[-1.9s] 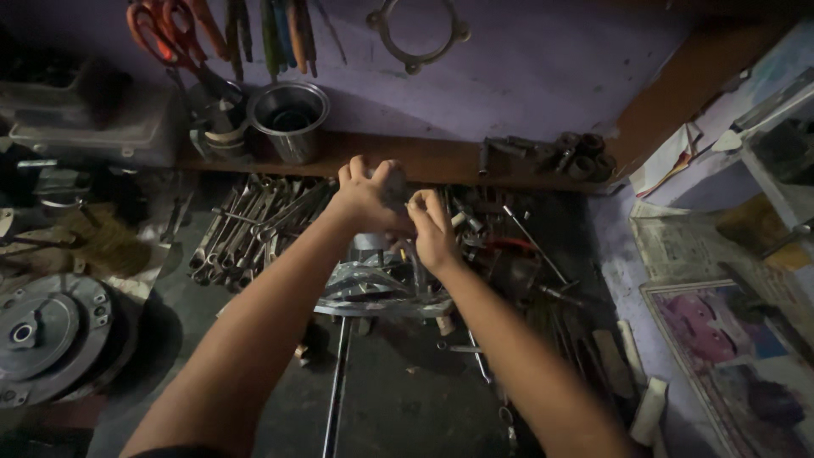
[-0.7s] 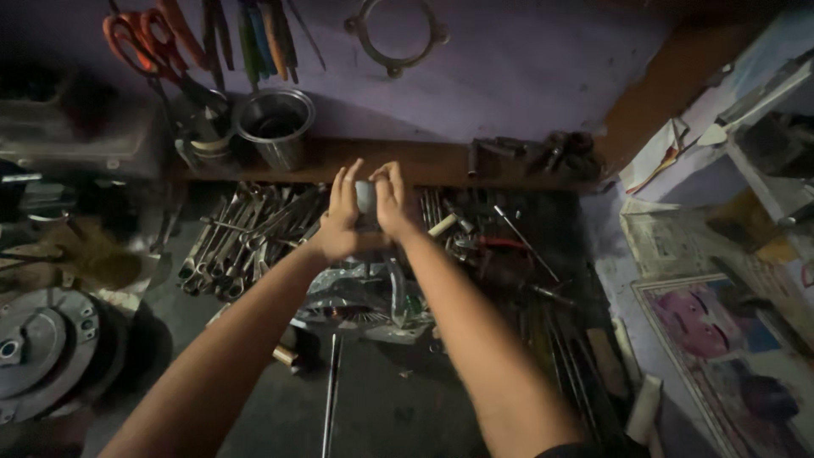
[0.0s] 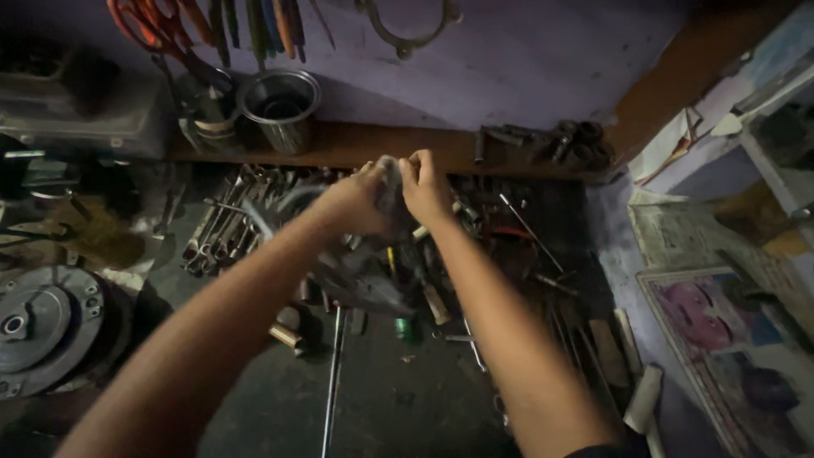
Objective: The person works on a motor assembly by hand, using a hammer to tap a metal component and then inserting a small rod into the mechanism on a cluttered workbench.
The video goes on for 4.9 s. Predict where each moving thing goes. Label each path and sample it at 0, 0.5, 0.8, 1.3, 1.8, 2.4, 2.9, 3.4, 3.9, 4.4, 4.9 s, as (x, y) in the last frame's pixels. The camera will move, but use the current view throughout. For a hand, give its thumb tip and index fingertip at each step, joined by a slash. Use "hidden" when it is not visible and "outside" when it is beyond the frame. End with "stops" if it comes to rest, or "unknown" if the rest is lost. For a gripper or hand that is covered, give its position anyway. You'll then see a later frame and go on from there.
gray fan motor assembly with frame: (350, 248) (336, 260) (290, 280) (243, 309) (236, 311) (304, 282) (389, 239) (402, 257) (438, 279) (411, 281) (400, 276)
round gray motor cap: (387, 181) (397, 199) (361, 232) (276, 237) (230, 243) (333, 206) (387, 169) (384, 189) (429, 200) (427, 223) (405, 221)
left hand: (399, 234)/(385, 159) (356, 228)/(372, 200) (292, 254)/(324, 235) (220, 276)/(237, 240) (199, 264)/(200, 248) (318, 235)/(284, 199) (436, 184)/(414, 170) (291, 208)/(293, 203) (372, 309)/(374, 283) (357, 288)/(364, 267) (385, 267)/(373, 268)
right hand: (398, 161)/(410, 159) (401, 204)/(409, 176) (351, 263)/(372, 199) (290, 279)/(309, 213) (420, 311)/(414, 291) (355, 328)/(387, 286) (409, 234)/(414, 200) (467, 253)/(452, 217) (504, 283)/(504, 251) (452, 292)/(448, 277) (411, 251)/(439, 203)

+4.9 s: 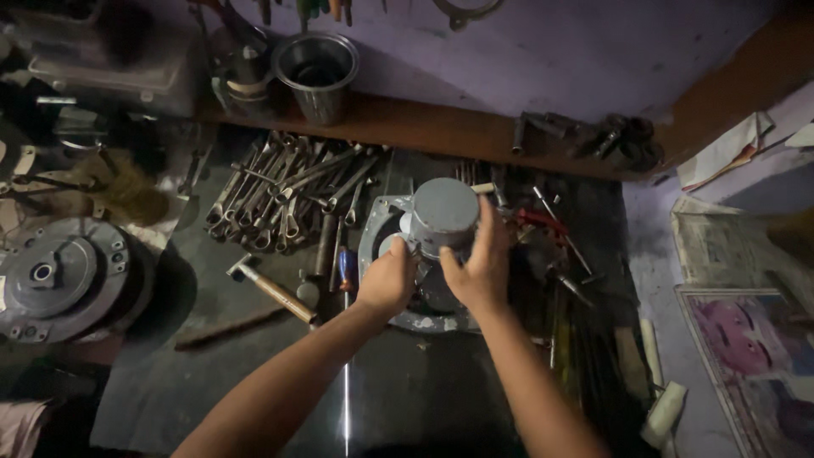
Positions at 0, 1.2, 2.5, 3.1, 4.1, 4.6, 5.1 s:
gray fan motor assembly with frame: (430, 270) (431, 266) (419, 248) (421, 246) (430, 254) (449, 280) (438, 268)
round gray motor cap: (444, 214) (441, 207) (428, 185) (429, 182) (455, 188) (480, 221) (452, 179)
left hand: (413, 257)/(400, 256) (323, 219)/(323, 208) (392, 217)/(367, 192) (337, 186)/(334, 185) (420, 172)/(424, 172) (466, 244)/(475, 194) (446, 202)/(438, 153)
right hand: (446, 246)/(483, 199) (422, 228)/(420, 195) (414, 223)/(414, 188) (413, 222)/(413, 190) (469, 225)/(485, 194) (493, 267)/(497, 251) (463, 231)/(457, 235)

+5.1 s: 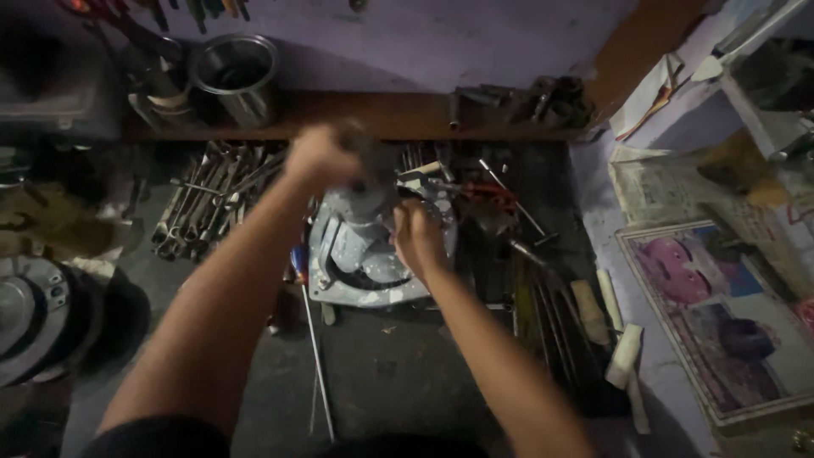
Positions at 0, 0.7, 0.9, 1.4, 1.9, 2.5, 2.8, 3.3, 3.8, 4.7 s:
gray fan motor assembly with frame: (379, 248) (382, 251) (385, 249) (387, 242) (374, 233) (364, 226) (371, 233) (376, 232) stops
round gray motor cap: (360, 155) (390, 206) (387, 204) (269, 200) (258, 207) stops
left hand: (372, 181)/(360, 136) (389, 238)/(422, 178) (383, 237)/(413, 181) (291, 213)/(280, 152) (341, 209)/(333, 219) (364, 225)/(382, 138) (366, 217)/(375, 164) (376, 207)/(378, 154) (386, 205)/(384, 150) (382, 210)/(387, 154)
right hand: (399, 208)/(396, 214) (418, 224)/(415, 217) (444, 242)/(446, 236) (451, 257)/(449, 255) (436, 213)/(423, 222) (420, 181)/(409, 191) (428, 165)/(424, 177) (406, 174)/(401, 186) (406, 175)/(401, 186) (401, 158)/(400, 150)

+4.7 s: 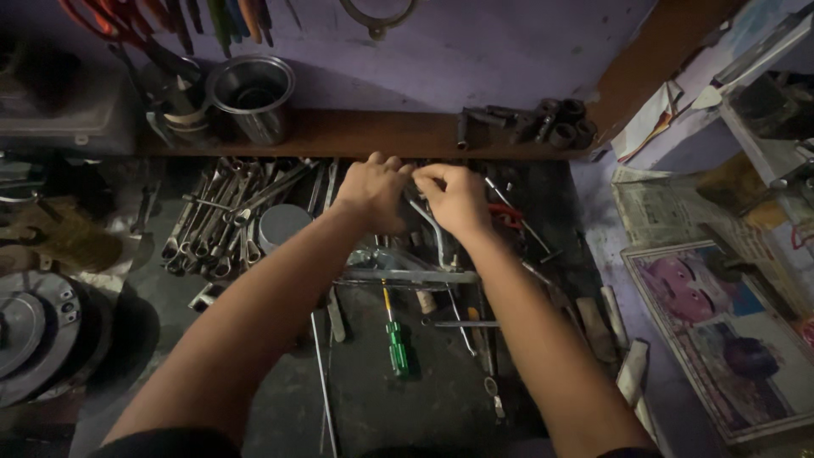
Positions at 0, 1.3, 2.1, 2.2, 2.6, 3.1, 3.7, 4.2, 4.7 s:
gray fan motor assembly with frame: (397, 252) (398, 258) (399, 261) (400, 259) (393, 265) (380, 272) stops
small metal bolt: hidden (417, 190) (409, 194) (413, 194) (421, 193) (414, 205) (456, 207) hidden hidden
left hand: (399, 228)/(404, 174) (398, 233)/(394, 175) (401, 236)/(394, 178) (402, 238)/(395, 180) (400, 242)/(395, 184) (391, 250)/(390, 183) (385, 247)/(384, 179) stops
right hand: (418, 177)/(417, 170) (422, 195)/(424, 186) (417, 200)/(418, 190) (417, 199)/(417, 190) (430, 188)/(425, 183) (418, 208)/(413, 199) (456, 219)/(456, 210) (451, 285)/(452, 279) (402, 228)/(408, 244)

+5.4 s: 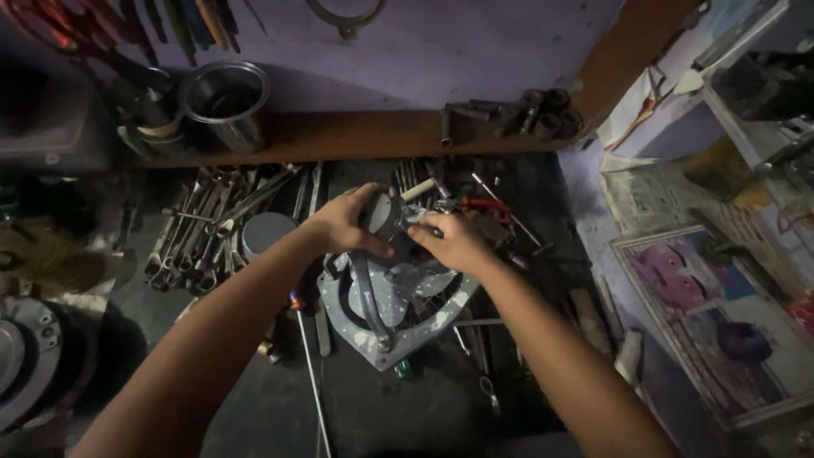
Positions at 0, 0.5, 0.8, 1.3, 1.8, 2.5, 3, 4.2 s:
gray fan motor assembly with frame: (394, 290) (385, 273) (386, 272) (381, 277) (380, 266) (394, 259) (394, 269) (355, 247)
small metal bolt: hidden hidden hidden hidden hidden hidden (496, 182) (398, 196)
left hand: (385, 255)/(379, 184) (378, 227)/(354, 172) (375, 222)/(354, 169) (379, 229)/(359, 175) (366, 220)/(361, 168) (358, 219)/(358, 165) (361, 235)/(362, 173) (343, 234)/(353, 162)
right hand: (410, 232)/(418, 223) (384, 216)/(405, 196) (393, 209)/(408, 197) (398, 209)/(413, 208) (404, 201)/(403, 184) (437, 279)/(439, 264) (499, 201)/(497, 193) (404, 194)/(402, 192)

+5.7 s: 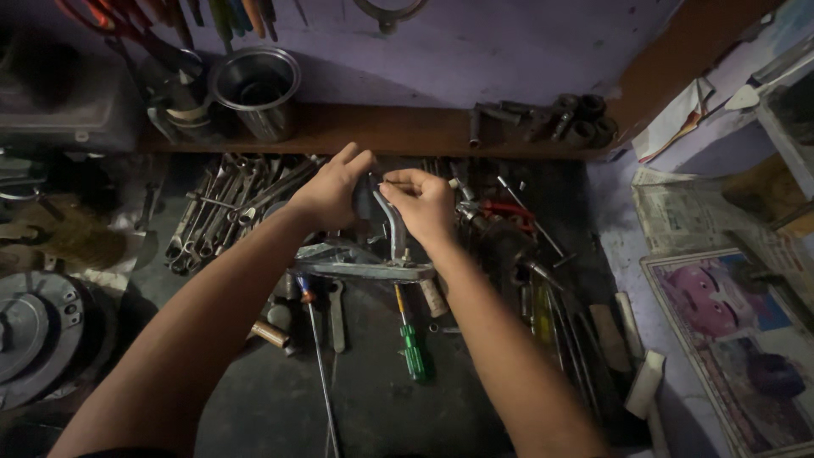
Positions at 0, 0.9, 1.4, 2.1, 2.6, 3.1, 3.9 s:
left hand: (367, 230)/(376, 170) (368, 229)/(384, 166) (371, 224)/(375, 172) stops
right hand: (384, 188)/(388, 179) (381, 197)/(384, 188) (385, 195)/(388, 185) (378, 185)/(386, 176) (373, 177)/(383, 177) (372, 174)/(388, 177) (368, 168)/(388, 183)

